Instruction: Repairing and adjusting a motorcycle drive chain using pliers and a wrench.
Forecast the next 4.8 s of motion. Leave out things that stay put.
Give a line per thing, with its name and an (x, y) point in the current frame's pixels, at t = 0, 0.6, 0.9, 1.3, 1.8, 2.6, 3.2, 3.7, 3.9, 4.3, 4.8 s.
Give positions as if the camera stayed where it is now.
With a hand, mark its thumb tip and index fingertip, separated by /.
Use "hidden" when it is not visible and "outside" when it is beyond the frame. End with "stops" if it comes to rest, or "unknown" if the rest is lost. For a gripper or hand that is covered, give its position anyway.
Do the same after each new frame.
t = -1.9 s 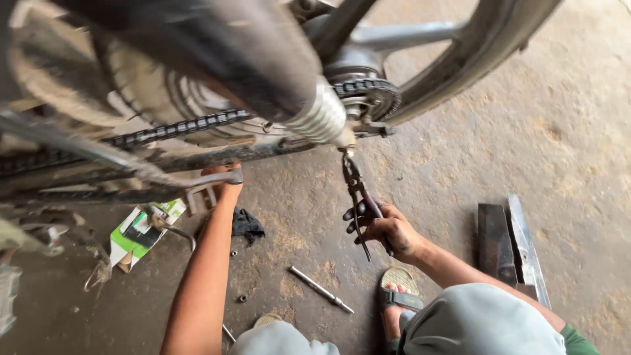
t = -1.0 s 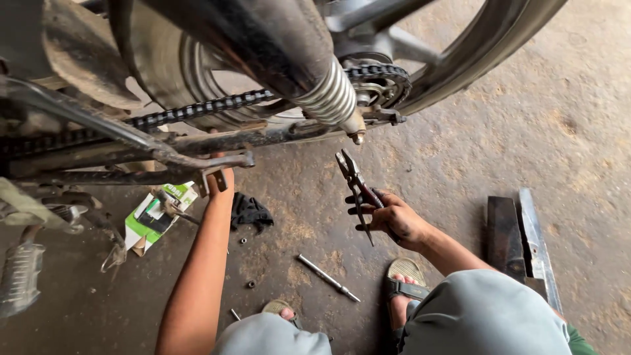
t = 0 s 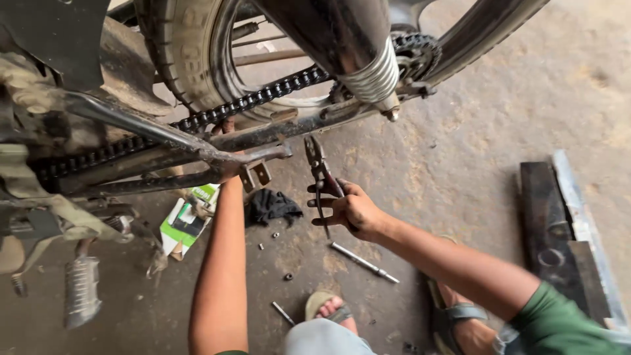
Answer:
metal pliers with dark handles: (320, 172) (329, 158) (329, 160) (327, 156) (328, 156) (323, 156) (334, 202) (324, 203) stops
motorcycle rear wheel: (355, 35) (355, 35) (355, 35) (355, 35) (355, 35) (355, 35) (355, 35) (355, 35) outside outside (341, 7)
motorcycle drive chain: (246, 103) (239, 98) (239, 98) (239, 98) (239, 98) (239, 98) (239, 98) (239, 98) (243, 79) (252, 77) (232, 80)
left hand: (230, 117)/(228, 124) (278, 143)/(287, 141) (292, 126)/(294, 120) (295, 136)/(296, 128) (291, 136)/(292, 125) (288, 140)/(291, 130) (293, 136)/(292, 134) (271, 134)/(265, 128) (242, 141)/(238, 136) (230, 138)/(226, 128) (248, 140)/(251, 135)
right hand: (333, 211)/(315, 182) (352, 201)/(323, 170) (357, 200)/(323, 170) (355, 202)/(325, 169) (354, 196)/(328, 172) (340, 194)/(326, 176) (336, 214)/(348, 214) (351, 136)/(352, 117) (330, 122)/(329, 94) (330, 102)/(339, 87) (413, 90)/(404, 73)

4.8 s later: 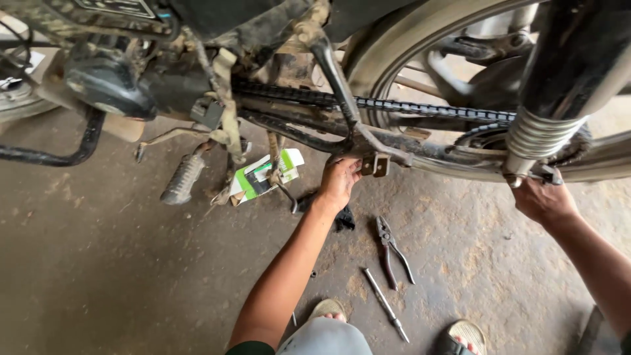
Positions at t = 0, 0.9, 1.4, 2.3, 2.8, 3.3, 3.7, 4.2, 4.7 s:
motorcycle rear wheel: (523, 94) (514, 105) (563, 90) (548, 97) (565, 107) (565, 107) (565, 107) (509, 124) (471, 122)
motorcycle drive chain: (419, 108) (370, 110) (413, 100) (405, 102) (419, 141) stops
small chain adjuster nut: (607, 189) (607, 189) (607, 189) (607, 189) (559, 177) (584, 193) stops
left hand: (357, 154)/(361, 152) (370, 163)/(374, 159) (352, 152)/(357, 153) (345, 148)/(349, 146) (350, 154)/(352, 153) (433, 205)/(418, 182) (419, 196)/(426, 186) (360, 79)/(357, 36) (341, 84)/(341, 54)
right hand: (519, 187)/(518, 168) (481, 185)/(483, 188) (585, 154)/outside (561, 167)/(590, 183) (501, 180)/(508, 176) (421, 223)/(427, 209) (518, 199)/(512, 186) outside outside

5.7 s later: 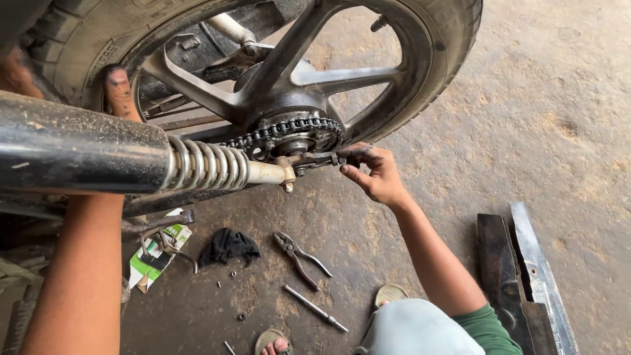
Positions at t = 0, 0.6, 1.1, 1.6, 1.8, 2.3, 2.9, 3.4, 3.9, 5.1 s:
small chain adjuster nut: (342, 161) (345, 163) (353, 164) (354, 160) (358, 161) (358, 158) (357, 159) (358, 155) (355, 156) (349, 159)
left hand: (203, 179)/(196, 167) (258, 228)/(254, 219) (328, 163)/(324, 150) (324, 165)/(316, 159) stops
right hand: (342, 168)/(340, 153) (347, 149)/(356, 170) (351, 165)/(352, 158) (348, 156)/(353, 167) (350, 163)/(351, 163) (352, 158)/(353, 162) (350, 160)/(350, 165) (348, 157)/(351, 169) (347, 157)/(350, 169) (346, 158)/(352, 176)

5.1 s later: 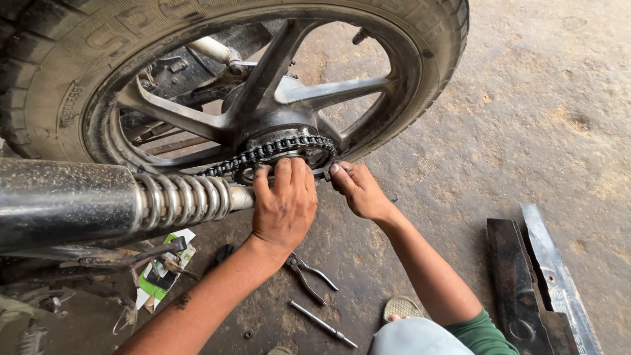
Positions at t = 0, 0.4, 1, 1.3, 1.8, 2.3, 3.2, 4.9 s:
small chain adjuster nut: (332, 172) (331, 173) (317, 172) hidden hidden hidden hidden hidden
left hand: (305, 181)/(297, 174) (306, 183)/(297, 173) (299, 183)/(285, 161) (289, 187)/(276, 160) unknown
right hand: (333, 169)/(342, 186) (332, 172)/(337, 176) (345, 155)/(351, 136) (340, 175)/(350, 141) unknown

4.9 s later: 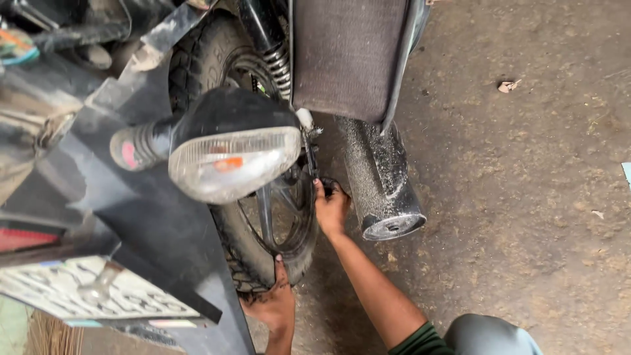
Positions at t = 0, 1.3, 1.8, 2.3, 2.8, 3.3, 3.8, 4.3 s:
small chain adjuster nut: (317, 182) (350, 148) (351, 144) (341, 146) (339, 144) (340, 155) (341, 173) (334, 179)
right hand: (316, 181)/(319, 184) (351, 146)/(345, 156) (352, 144)/(343, 156) (338, 147)/(338, 152) (341, 145)/(335, 151) (346, 153)/(341, 154) (345, 169)/(340, 172) (339, 177)/(333, 176)

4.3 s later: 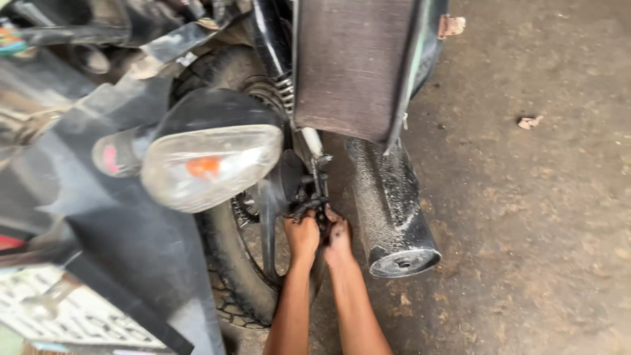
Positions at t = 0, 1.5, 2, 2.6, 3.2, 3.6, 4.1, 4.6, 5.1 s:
black rag: hidden hidden hidden (348, 251) (348, 251) (348, 251) (348, 251) (348, 251) (296, 262)

